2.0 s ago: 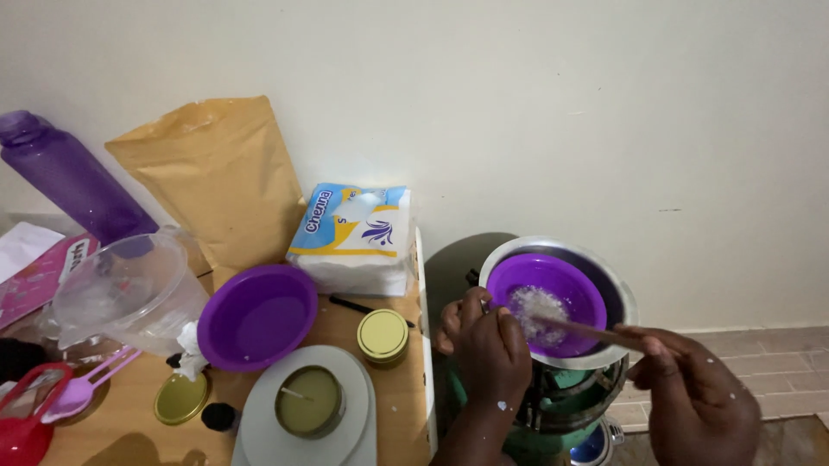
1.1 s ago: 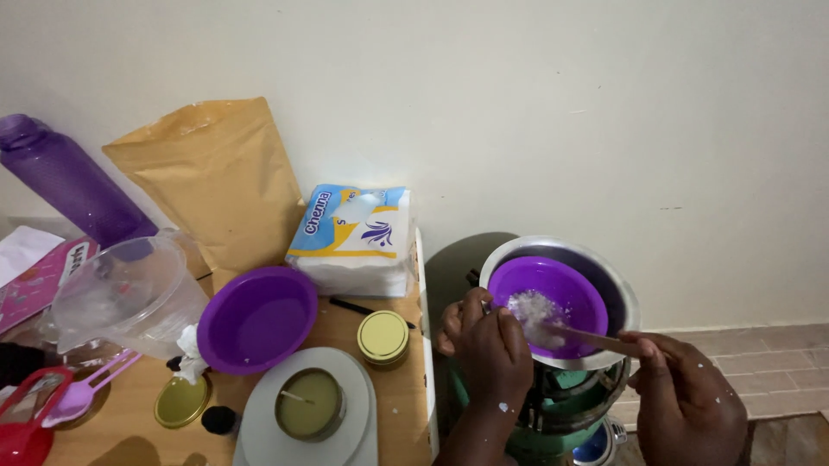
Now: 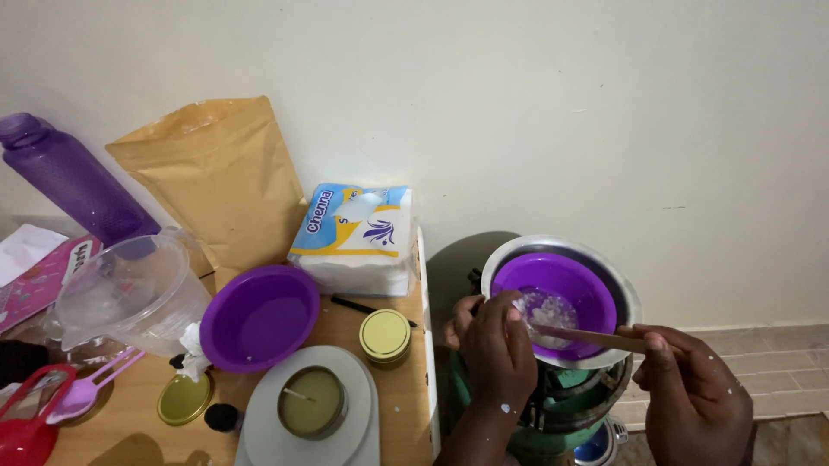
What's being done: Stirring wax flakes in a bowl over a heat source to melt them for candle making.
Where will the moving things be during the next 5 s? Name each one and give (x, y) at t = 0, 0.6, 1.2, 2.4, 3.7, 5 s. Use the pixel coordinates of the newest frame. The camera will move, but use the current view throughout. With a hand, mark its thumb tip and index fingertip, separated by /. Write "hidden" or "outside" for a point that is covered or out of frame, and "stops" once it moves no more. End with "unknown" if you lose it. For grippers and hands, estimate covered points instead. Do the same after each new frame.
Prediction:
wooden stirring stick: (593, 338) (601, 336) (595, 327) (569, 310) (577, 322) (602, 338)
left hand: (511, 312)/(525, 300) (509, 311)/(521, 305) (509, 312)/(523, 308) (509, 315)/(523, 317) (511, 314)/(528, 321) (511, 317)/(516, 335)
right hand: (656, 335)/(637, 332) (669, 338)/(650, 328) (646, 325)/(634, 313) (615, 333)/(604, 314) (630, 337)/(612, 324) (654, 334)/(657, 314)

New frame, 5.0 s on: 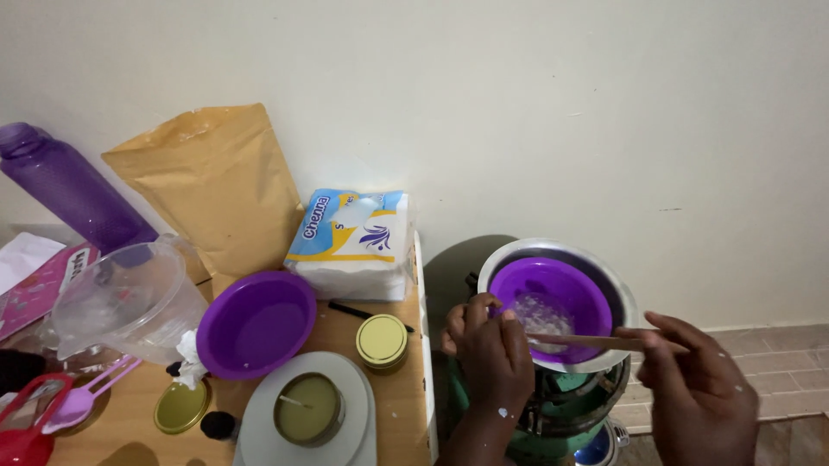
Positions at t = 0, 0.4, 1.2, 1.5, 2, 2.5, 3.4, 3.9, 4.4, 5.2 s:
wooden stirring stick: (598, 342) (594, 343) (583, 339) (593, 322) (587, 338) (584, 341) (587, 314) (565, 333) (610, 333) (638, 328)
left hand: (507, 321)/(513, 339) (497, 315)/(461, 289) (499, 316)/(456, 292) (499, 316)/(455, 293) (497, 318)/(458, 294) (497, 317)/(457, 293) (498, 316)/(460, 295) stops
right hand: (650, 337)/(653, 317) (646, 333)/(637, 329) (633, 335)/(623, 327) (637, 332)/(632, 321) (639, 330)/(627, 321) (641, 333)/(620, 332) (627, 335)/(628, 320) (611, 341)/(597, 327) (644, 347)/(640, 334) (724, 343)/(697, 331)

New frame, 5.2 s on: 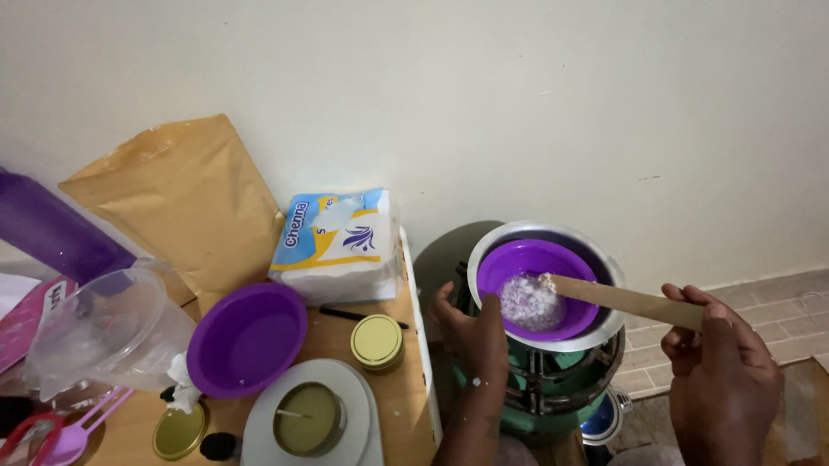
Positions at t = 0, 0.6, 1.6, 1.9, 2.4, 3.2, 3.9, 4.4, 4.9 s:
wooden stirring stick: (626, 300) (608, 311) (587, 310) (578, 284) (584, 300) (617, 323) (660, 350) (679, 312) (600, 298)
right hand: (709, 306)/(683, 297) (667, 309)/(644, 314) (648, 295)/(632, 284) (626, 282)/(610, 273) (643, 282)/(622, 274) (726, 323)/(695, 309) (810, 403)/(767, 362) (816, 359)/(768, 344) (675, 306)/(650, 291)

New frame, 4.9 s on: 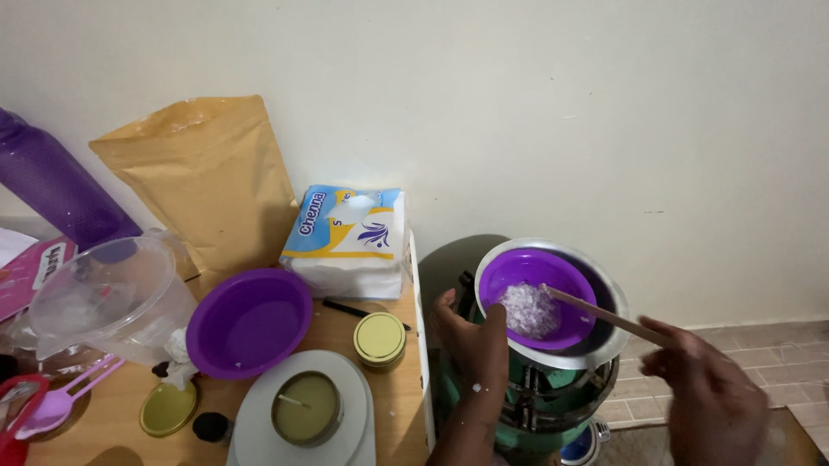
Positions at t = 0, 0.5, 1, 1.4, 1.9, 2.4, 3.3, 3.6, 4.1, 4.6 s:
wooden stirring stick: (609, 317) (578, 334) (574, 302) (594, 337) (581, 335) (572, 323) (572, 314) (566, 330) (572, 334) (586, 308)
right hand: (683, 332)/(659, 315) (642, 332)/(613, 327) (629, 319)/(611, 306) (665, 325)/(637, 328) (650, 323)/(621, 326) (618, 323)/(594, 318) (621, 323)/(601, 317) (633, 329)/(604, 329) (639, 331)/(608, 333) (644, 322)/(619, 311)

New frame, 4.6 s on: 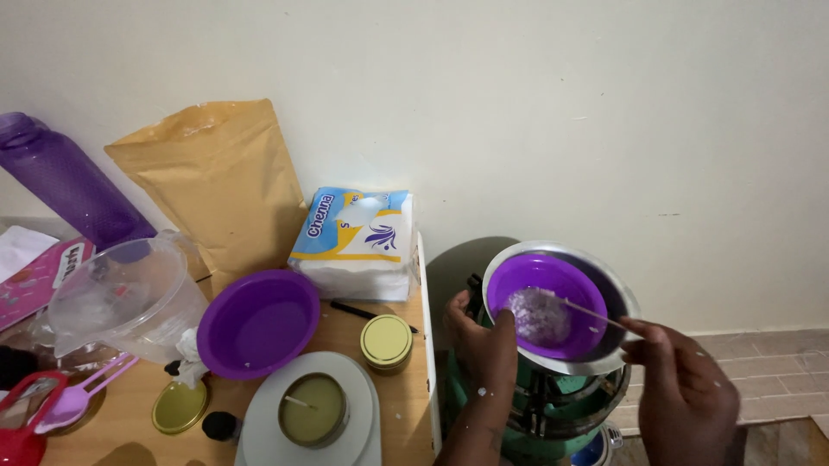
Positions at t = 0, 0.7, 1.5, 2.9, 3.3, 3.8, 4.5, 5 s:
wooden stirring stick: (596, 315) (596, 318) (565, 314) (575, 344) (593, 328) (579, 341) (585, 344) (585, 325)
right hand: (657, 330)/(631, 318) (653, 331)/(629, 324) (624, 333)/(608, 322) (611, 349)/(591, 335) (639, 339)/(624, 320) (625, 343)/(606, 332) (645, 344)/(615, 339) (633, 342)/(620, 327)

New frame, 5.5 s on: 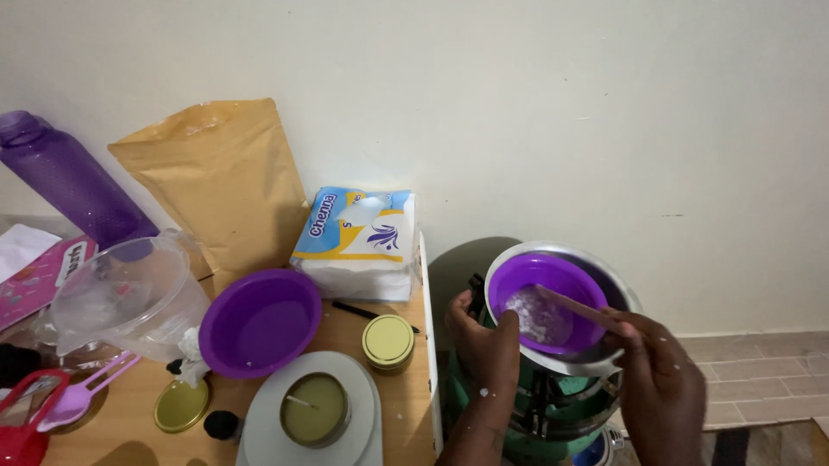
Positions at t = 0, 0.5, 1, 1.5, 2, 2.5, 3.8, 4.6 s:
wooden stirring stick: (583, 311) (616, 325) (604, 321) (581, 314) (594, 348) (582, 314) (596, 328) (598, 323)
left hand: (507, 315)/(471, 294) (507, 315)/(471, 294) (507, 316)/(471, 295) (505, 316)/(471, 294) (509, 316)/(473, 292) (508, 317)/(473, 294) (505, 314)/(474, 291) (494, 308)/(487, 286)
right hand: (628, 329)/(611, 313) (677, 328)/(654, 322) (659, 331)/(639, 322) (634, 330)/(611, 318) (662, 345)/(637, 342) (628, 333)/(607, 315) (653, 339)/(626, 326) (659, 345)/(636, 329)

